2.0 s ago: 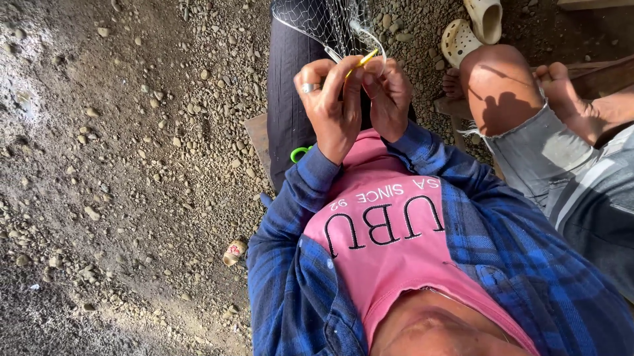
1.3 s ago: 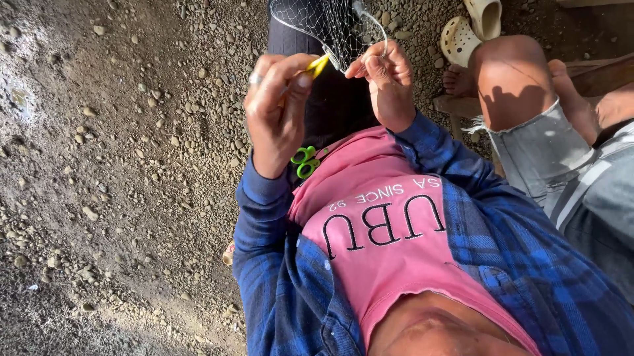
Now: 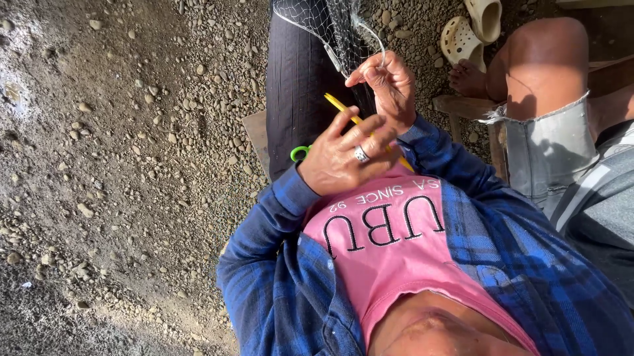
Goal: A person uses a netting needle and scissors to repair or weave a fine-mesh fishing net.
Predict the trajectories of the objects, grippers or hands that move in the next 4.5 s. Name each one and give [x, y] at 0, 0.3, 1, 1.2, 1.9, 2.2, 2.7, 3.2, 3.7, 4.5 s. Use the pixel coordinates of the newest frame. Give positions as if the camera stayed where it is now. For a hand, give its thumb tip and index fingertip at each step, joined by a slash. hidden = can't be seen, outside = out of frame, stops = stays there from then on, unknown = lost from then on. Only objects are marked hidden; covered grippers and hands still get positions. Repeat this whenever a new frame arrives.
yellow netting needle: [369, 132] [333, 192] [393, 172] [413, 172] [429, 171] [428, 171] [437, 172] [445, 180] [306, 81] [227, 98]
fine-mesh fishing net: [330, 25] [331, 23] [330, 27] [330, 26] [335, 28] [332, 27] [330, 29] [334, 24] [332, 23] [294, 37]
left hand: [393, 157]/[397, 153] [336, 188]/[346, 186] [401, 175]/[415, 147] [429, 186]/[440, 150] [454, 178]/[471, 147] [454, 177]/[470, 151] [461, 178]/[475, 154] [467, 189]/[489, 165] [300, 49]/[308, 47] [223, 70]/[225, 72]
right hand: [369, 66]/[365, 70] [374, 61]/[370, 66] [375, 62]/[371, 67] [374, 63]/[370, 66] [376, 75]/[378, 67] [379, 74]/[381, 68] [366, 75]/[372, 74] [377, 69]/[380, 66] [405, 28]/[393, 29] [345, 35]/[344, 34]

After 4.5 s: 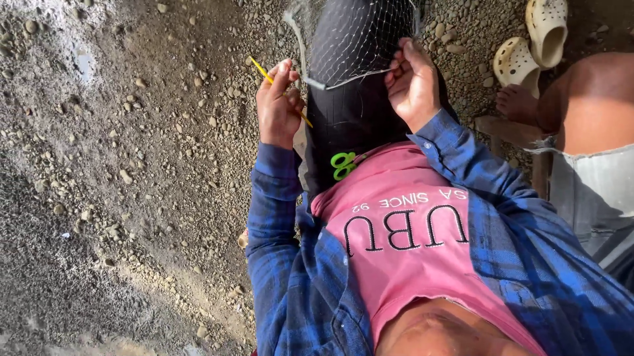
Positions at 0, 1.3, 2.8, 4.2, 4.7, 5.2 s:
yellow netting needle: [281, 92] [430, 89] [443, 67] [455, 55] [425, 16] [496, 46]
green-handled scissors: [352, 162] [347, 162] [365, 109] [355, 85] [376, 85] [372, 75]
fine-mesh fishing net: [355, 42] [359, 27] [359, 27] [359, 27] [371, 19] [401, 26]
left hand: [283, 66]/[284, 67] [333, 169]/[336, 157] [364, 132]/[376, 112] [355, 113]/[358, 80] [358, 92]/[369, 67] [358, 98]/[361, 64]
right hand: [404, 45]/[403, 44] [398, 81]/[419, 42] [407, 65]/[414, 69] [421, 58]/[434, 44] outside [510, 5]/[498, 11]

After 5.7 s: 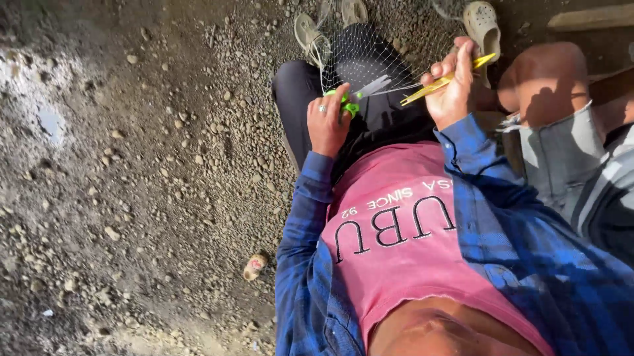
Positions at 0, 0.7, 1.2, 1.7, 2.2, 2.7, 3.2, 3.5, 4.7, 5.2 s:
yellow netting needle: [448, 79] [463, 109] [470, 123] [460, 71] [447, 51] [448, 37] [496, 21] [506, 23] [534, 20] [540, 23]
green-handled scissors: [355, 97] [348, 73] [376, 77] [256, 79] [239, 97] [235, 96] [227, 88] [224, 93] [213, 92] [198, 99]
fine-mesh fishing net: [371, 54] [443, 36] [459, 32] [359, 30] [337, 24] [331, 11] outside [324, 11] [311, 16] outside
left hand: [341, 110]/[345, 85] [360, 78]/[354, 68] [380, 66]/[385, 66] [275, 73]/[258, 67] [251, 90]/[237, 86] [239, 89]/[231, 84] [239, 83]/[224, 70] [234, 85]/[222, 76] [222, 86]/[210, 77] [202, 94]/[194, 83]
right hand: [468, 44]/[457, 40] [486, 71]/[482, 71] [500, 76]/[493, 70] [486, 34]/[472, 45] [473, 14]/[459, 9] outside outside outside outside outside

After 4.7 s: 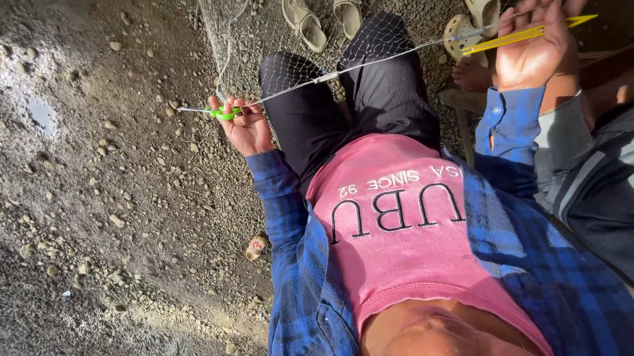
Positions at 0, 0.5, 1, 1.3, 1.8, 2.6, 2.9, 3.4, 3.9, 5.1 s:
yellow netting needle: [529, 35] [534, 38] [531, 34] [543, 35] [553, 40] [595, 51] [553, 42] [530, 55] [578, 54] [586, 55]
green-handled scissors: [214, 112] [200, 120] [195, 129] [203, 131] [200, 130] [163, 117] outside [51, 215] [88, 149] [104, 143]
fine-mesh fishing net: [307, 40] [305, 16] [303, 6] outside outside outside [167, 31] [169, 10] outside [216, 18]
left hand: [222, 106]/[210, 97] [203, 114]/[195, 104] [199, 125]/[191, 114] [202, 126]/[197, 118] [199, 123]/[195, 119] [159, 115]/[152, 107] [5, 206]/outside [37, 218]/[23, 213] [90, 147]/[76, 143] [104, 138]/[93, 134]
right hand: [556, 10]/[550, 0] [573, 12]/[570, 6] [581, 12]/[569, 10] [595, 14]/[585, 11] [602, 15]/[596, 11] outside [615, 10]/[605, 4] [602, 5]/[588, 5] [628, 28]/[594, 41] outside/[606, 50]

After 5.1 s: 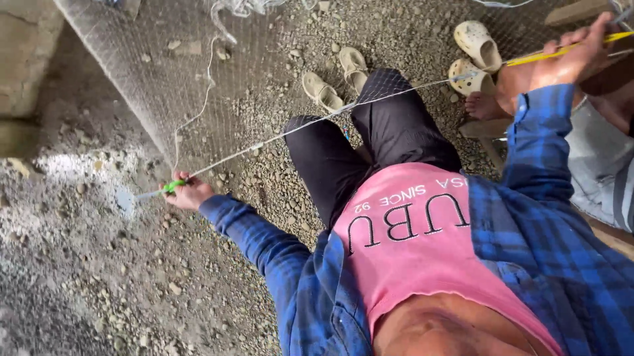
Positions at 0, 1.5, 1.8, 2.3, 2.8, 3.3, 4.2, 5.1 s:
yellow netting needle: [570, 48] [447, 110] [425, 124] [487, 51] [566, 36] [478, 94] [609, 39] [555, 58]
green-handled scissors: [165, 189] [317, 133] [365, 111] [273, 160] [264, 161] [231, 191] [223, 201] [221, 206]
fine-mesh fishing net: [243, 79] [400, 42] [390, 55] [332, 70] [331, 48] [286, 54] [307, 65] [284, 96]
left hand: [165, 185]/[158, 183] [321, 126]/[322, 129] [365, 105]/[371, 102] [274, 155]/[273, 150] [274, 152]/[262, 150] [231, 181]/[225, 182] [223, 193]/[219, 190] [220, 198]/[215, 197]
right hand: [608, 18]/[587, 40] [457, 79]/[455, 91] [427, 98]/[425, 100] [537, 20]/[525, 25] [620, 16]/[610, 20] [539, 20]/[521, 16] outside unknown

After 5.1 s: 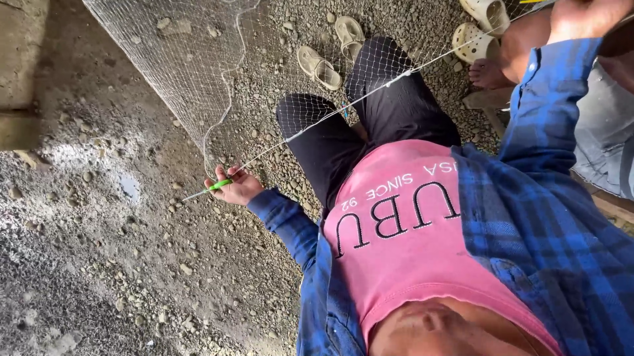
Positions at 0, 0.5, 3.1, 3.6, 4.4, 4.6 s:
yellow netting needle: [564, 6] [537, 19] hidden hidden [538, 114] [542, 113]
green-handled scissors: [211, 188] [209, 208] [184, 212] [182, 224] [202, 215] [214, 209]
fine-mesh fishing net: [267, 69] [259, 90] [272, 140] [259, 141] [299, 119] [291, 109]
left hand: [210, 180]/[205, 179] [206, 204]/[202, 197] [194, 198]/[170, 199] [193, 209]/[165, 214] [206, 203]/[185, 205] [227, 197]/[191, 198]

